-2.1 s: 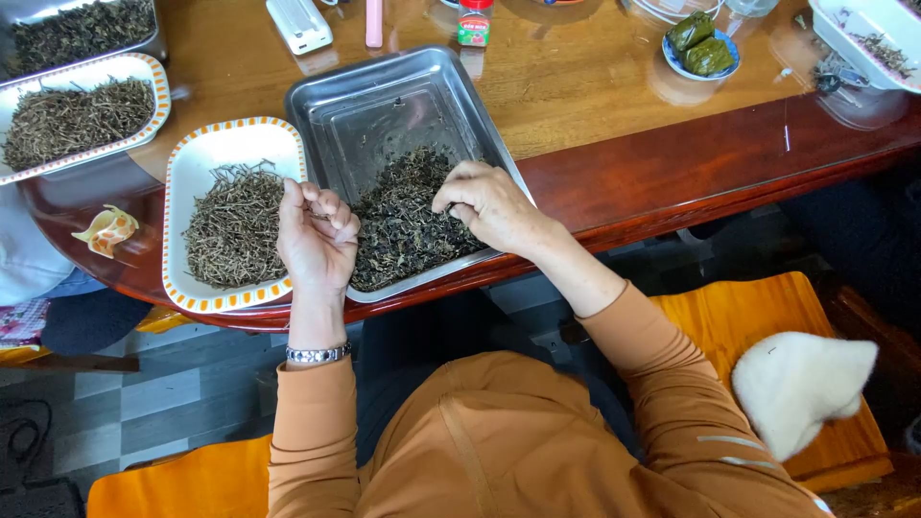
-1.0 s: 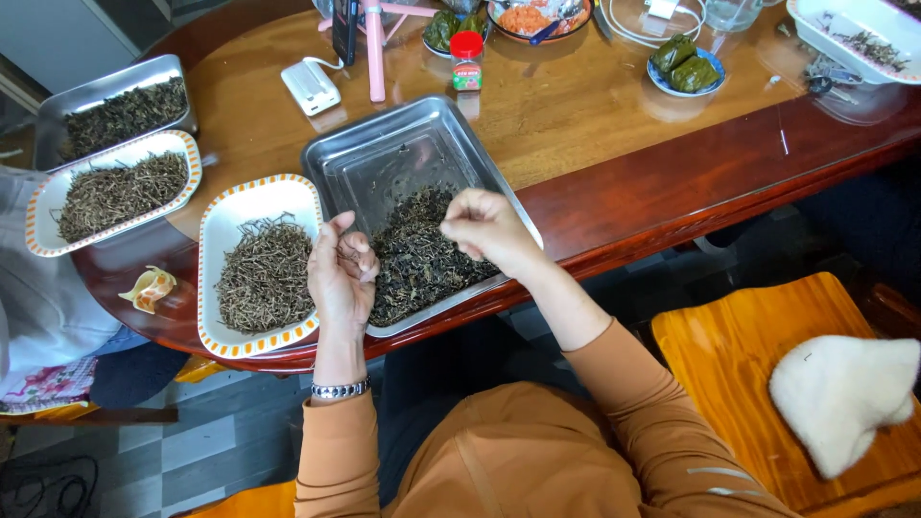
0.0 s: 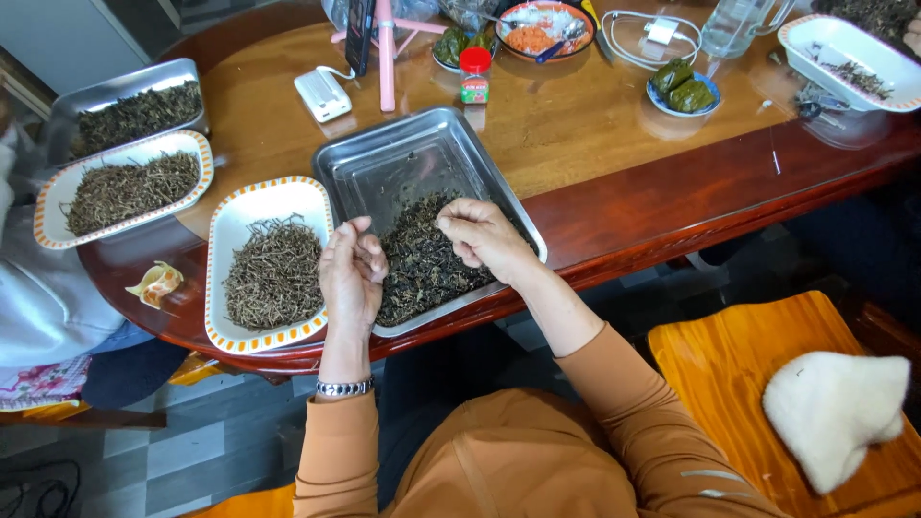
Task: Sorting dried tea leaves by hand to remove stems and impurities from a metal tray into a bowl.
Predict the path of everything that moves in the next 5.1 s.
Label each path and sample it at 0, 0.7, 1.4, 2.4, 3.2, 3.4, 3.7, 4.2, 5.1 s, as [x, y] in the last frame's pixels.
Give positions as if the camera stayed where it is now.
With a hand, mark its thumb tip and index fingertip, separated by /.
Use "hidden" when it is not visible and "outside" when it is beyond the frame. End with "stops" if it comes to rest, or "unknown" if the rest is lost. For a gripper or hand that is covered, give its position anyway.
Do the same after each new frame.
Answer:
bunch of dried tea stems: [363, 259] [355, 238] hidden [363, 264] [364, 260] [366, 260] [367, 264] [366, 258] hidden
left hand: [347, 225]/[365, 220] [407, 243]/[401, 230] [378, 232]/[375, 227] [349, 227]/[364, 224] [354, 227]/[365, 224] [354, 227]/[366, 225] [355, 228]/[368, 224] [349, 225]/[371, 222] [396, 264]/[393, 260]
right hand: [442, 223]/[443, 225] [408, 225]/[414, 239] [438, 252]/[429, 249] [414, 259]/[407, 258] [456, 208]/[452, 205] [447, 245]/[442, 237] [445, 254]/[440, 250] [451, 215]/[447, 218] [464, 196]/[462, 186]

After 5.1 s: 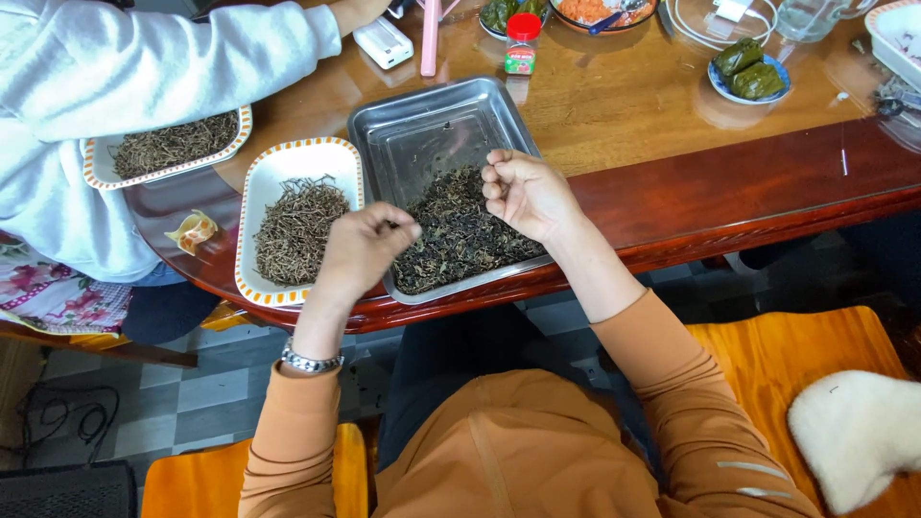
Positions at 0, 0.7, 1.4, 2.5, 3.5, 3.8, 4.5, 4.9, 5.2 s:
bunch of dried tea stems: hidden hidden [383, 241] hidden [413, 238] [403, 236] [398, 233] hidden hidden
left hand: [419, 231]/[417, 227] [428, 234]/[427, 230] [389, 206]/[388, 216] [426, 207]/[423, 207] [415, 203]/[414, 213] [409, 207]/[405, 209] [402, 206]/[411, 198] [415, 208]/[423, 200] [432, 208]/[434, 197]
right hand: [495, 167]/[494, 157] [488, 192]/[484, 184] [454, 209]/[451, 203] [438, 199]/[439, 211] [466, 179]/[465, 183] [463, 194]/[464, 190] [464, 223]/[461, 225] [470, 192]/[469, 199] [480, 183]/[480, 194]

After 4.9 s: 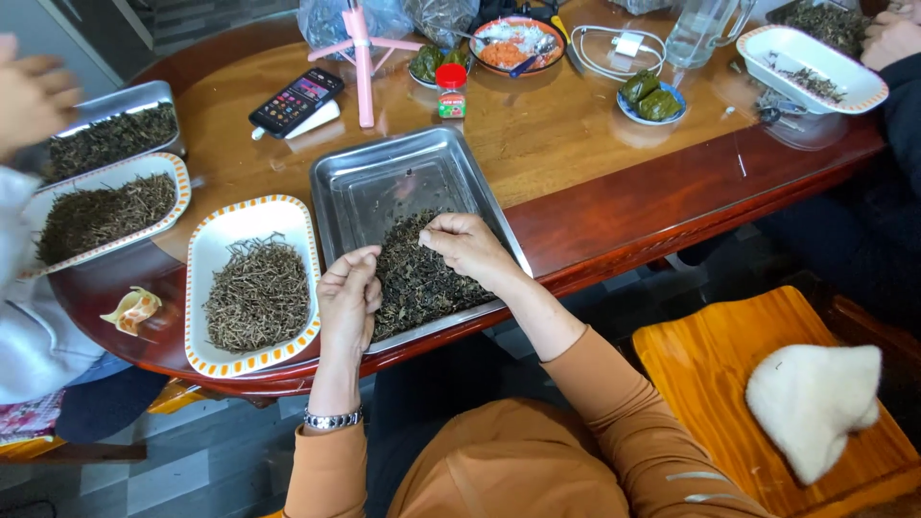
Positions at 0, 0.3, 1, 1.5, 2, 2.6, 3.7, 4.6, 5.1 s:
left hand: [372, 256]/[379, 248] [389, 255]/[389, 244] [391, 276]/[388, 265] [393, 272]/[395, 270] [383, 268]/[387, 266] [384, 261]/[387, 259] [356, 256]/[361, 262] [346, 254]/[354, 262] [342, 245]/[360, 259]
right hand: [424, 234]/[424, 240] [432, 224]/[434, 235] [435, 226]/[434, 233] [419, 233]/[426, 235] [426, 231]/[414, 230] [386, 258]/[387, 245] [412, 283]/[412, 284] [403, 279]/[395, 275] [400, 280]/[393, 273]

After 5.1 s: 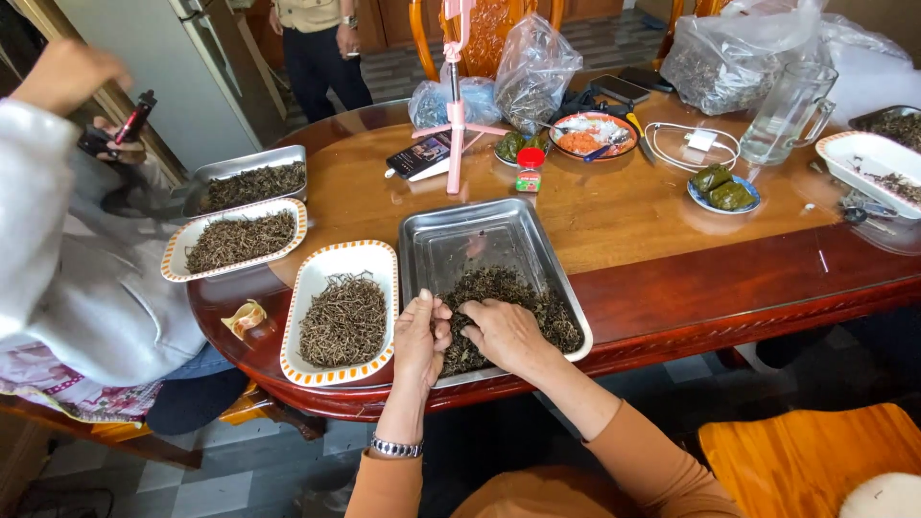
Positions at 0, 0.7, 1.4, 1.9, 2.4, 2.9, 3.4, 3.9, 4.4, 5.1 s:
left hand: [424, 290]/[437, 304] [428, 301]/[420, 301] [428, 303]/[422, 298] [430, 308]/[423, 301] [428, 309]/[421, 304] [432, 309]/[425, 304] [433, 309]/[427, 303] [435, 309]/[430, 304] [500, 325]/[505, 318] [495, 320]/[495, 325]
right hand: [469, 328]/[463, 321] [476, 313]/[472, 308] [518, 280]/[514, 278] [492, 244]/[495, 252] [453, 296]/[465, 309] [494, 310]/[493, 307] [486, 326]/[485, 323] [496, 290]/[497, 300] [534, 285]/[533, 280] [522, 329]/[517, 324]

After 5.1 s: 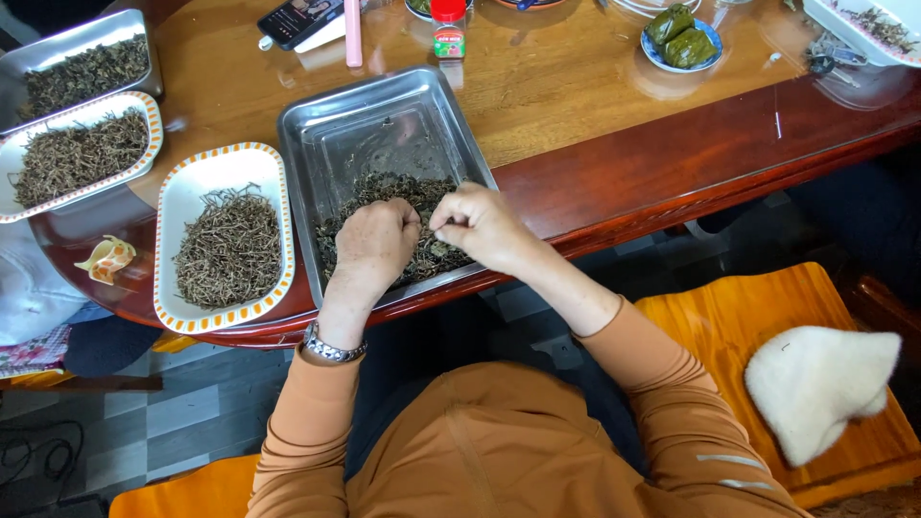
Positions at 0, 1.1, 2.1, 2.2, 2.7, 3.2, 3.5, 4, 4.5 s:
small bunch of dried tea stems: hidden [435, 220] hidden hidden [451, 205] [474, 211] [465, 208] [450, 203] [436, 198]
left hand: [411, 227]/[413, 232] [344, 220]/[346, 220] [333, 228]/[337, 212] [334, 226]/[337, 211] [380, 223]/[370, 213] [388, 217]/[396, 215] [364, 197]/[362, 197] [332, 200]/[346, 211] [316, 200]/[326, 215]
right hand: [438, 236]/[430, 233] [422, 199]/[418, 201] [430, 245]/[428, 245] [425, 239]/[425, 234] [446, 192]/[447, 180] [453, 188]/[443, 176] [418, 212]/[413, 201] [409, 193]/[404, 193] [428, 174]/[426, 177]

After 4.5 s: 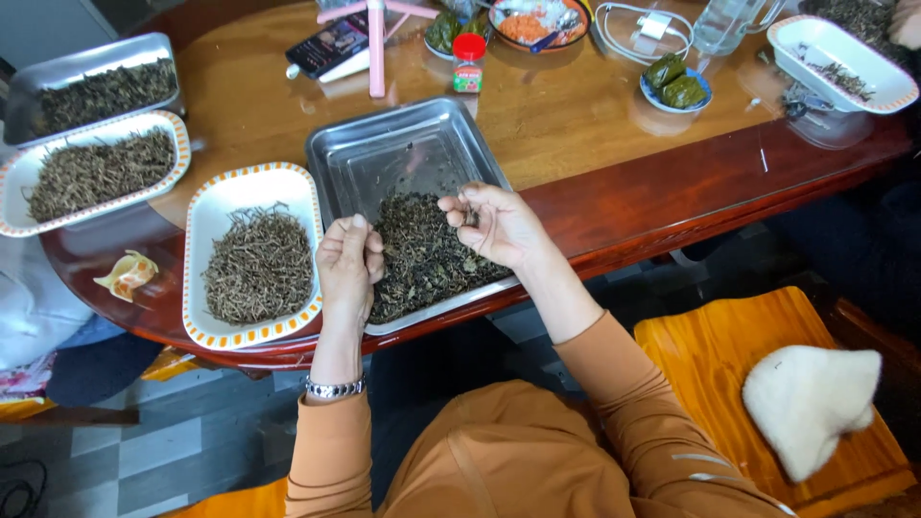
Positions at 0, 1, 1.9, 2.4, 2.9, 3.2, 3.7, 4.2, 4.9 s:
bunch of dried tea stems: [366, 255] hidden hidden hidden hidden hidden hidden [341, 251] [389, 228]
small bunch of dried tea stems: [471, 216] hidden [486, 232] hidden hidden hidden [471, 227] [463, 229] [438, 198]
left hand: [358, 215]/[366, 230] [367, 224]/[370, 218] [405, 232]/[410, 223] [404, 221]/[403, 222] [391, 222]/[387, 221] [382, 218]/[385, 221] [386, 223]/[379, 225] [332, 213]/[333, 228] [374, 199]/[382, 196]
right hand: [464, 193]/[463, 195] [413, 251]/[414, 245] [469, 202]/[470, 206] [441, 225]/[437, 217] [438, 231]/[430, 237] [430, 220]/[426, 218] [446, 205]/[450, 202] [451, 215]/[447, 206] [461, 141]/[434, 176]

